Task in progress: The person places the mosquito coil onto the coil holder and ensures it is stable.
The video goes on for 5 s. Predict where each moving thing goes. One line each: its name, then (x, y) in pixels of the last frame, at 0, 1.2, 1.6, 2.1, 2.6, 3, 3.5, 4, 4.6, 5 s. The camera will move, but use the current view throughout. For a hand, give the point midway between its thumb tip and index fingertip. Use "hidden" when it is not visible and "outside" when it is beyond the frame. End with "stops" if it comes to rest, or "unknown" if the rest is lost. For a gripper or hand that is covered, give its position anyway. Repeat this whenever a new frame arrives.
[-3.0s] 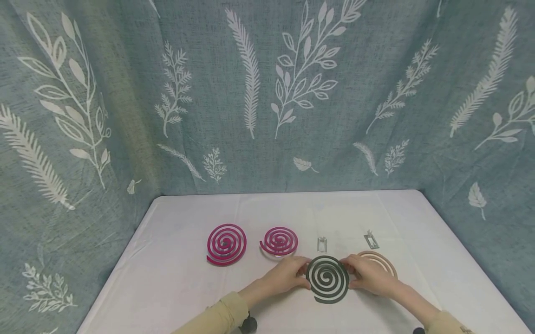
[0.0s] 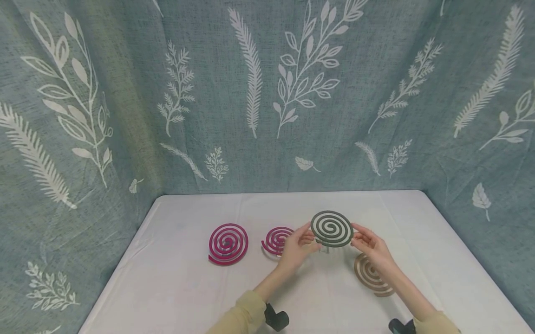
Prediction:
dark green mosquito coil: (332, 228) (328, 235) (327, 237) stops
left hand: (304, 230) (301, 238) (301, 240) stops
right hand: (338, 229) (332, 238) (332, 240) stops

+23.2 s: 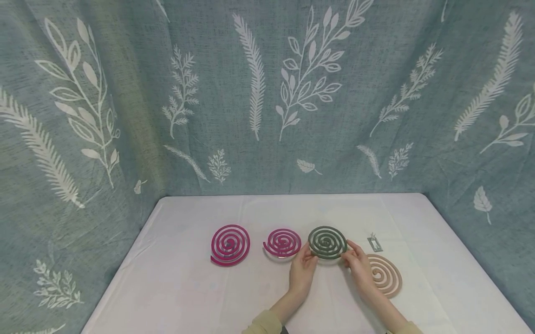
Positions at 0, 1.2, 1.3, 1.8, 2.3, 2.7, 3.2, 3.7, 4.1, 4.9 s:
left hand: (301, 247) (299, 253) (299, 253) (301, 255) (319, 258) (334, 265) (347, 274) (347, 274) (350, 271) (350, 270)
right hand: (333, 245) (333, 245) (334, 245) (334, 247) (350, 245) (368, 249) (380, 258) (380, 263) stops

